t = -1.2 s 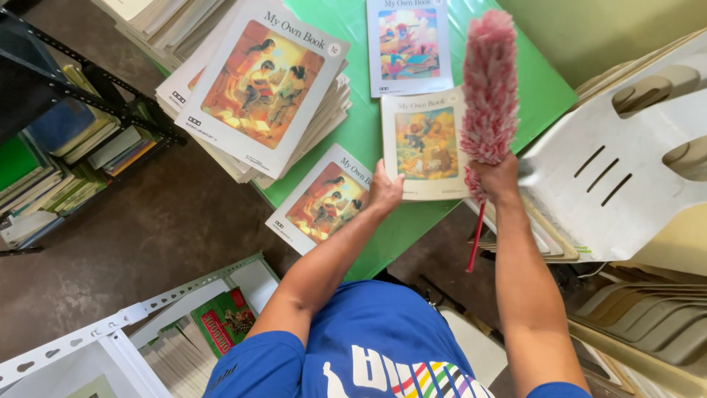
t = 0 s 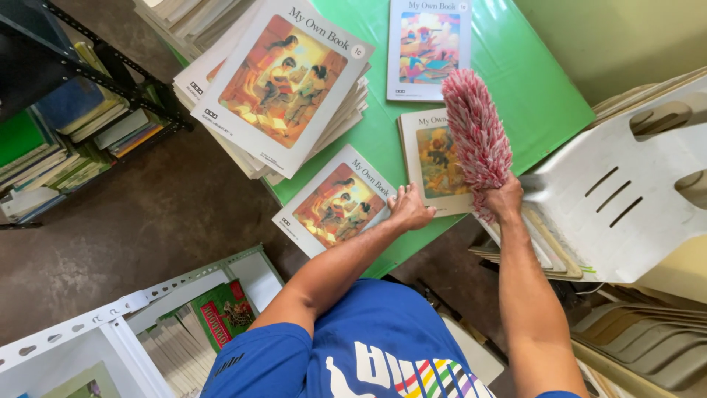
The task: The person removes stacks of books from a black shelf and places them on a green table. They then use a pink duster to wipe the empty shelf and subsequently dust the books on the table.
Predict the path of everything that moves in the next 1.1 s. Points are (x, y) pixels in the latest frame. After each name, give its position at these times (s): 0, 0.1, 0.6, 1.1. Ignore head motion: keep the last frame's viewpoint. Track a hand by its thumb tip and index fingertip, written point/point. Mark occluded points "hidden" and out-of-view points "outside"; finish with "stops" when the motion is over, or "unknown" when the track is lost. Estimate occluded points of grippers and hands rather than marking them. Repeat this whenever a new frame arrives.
pink fluffy duster: (478, 142) (478, 141) (453, 89) (331, 62)
left hand: (434, 209)/(411, 184) (434, 209)/(411, 184) (311, 159)/(276, 119) (286, 160)/(244, 116)
right hand: (476, 188)/(486, 175) (478, 187)/(487, 175) (445, 133)/(459, 125) (365, 114)/(365, 102)

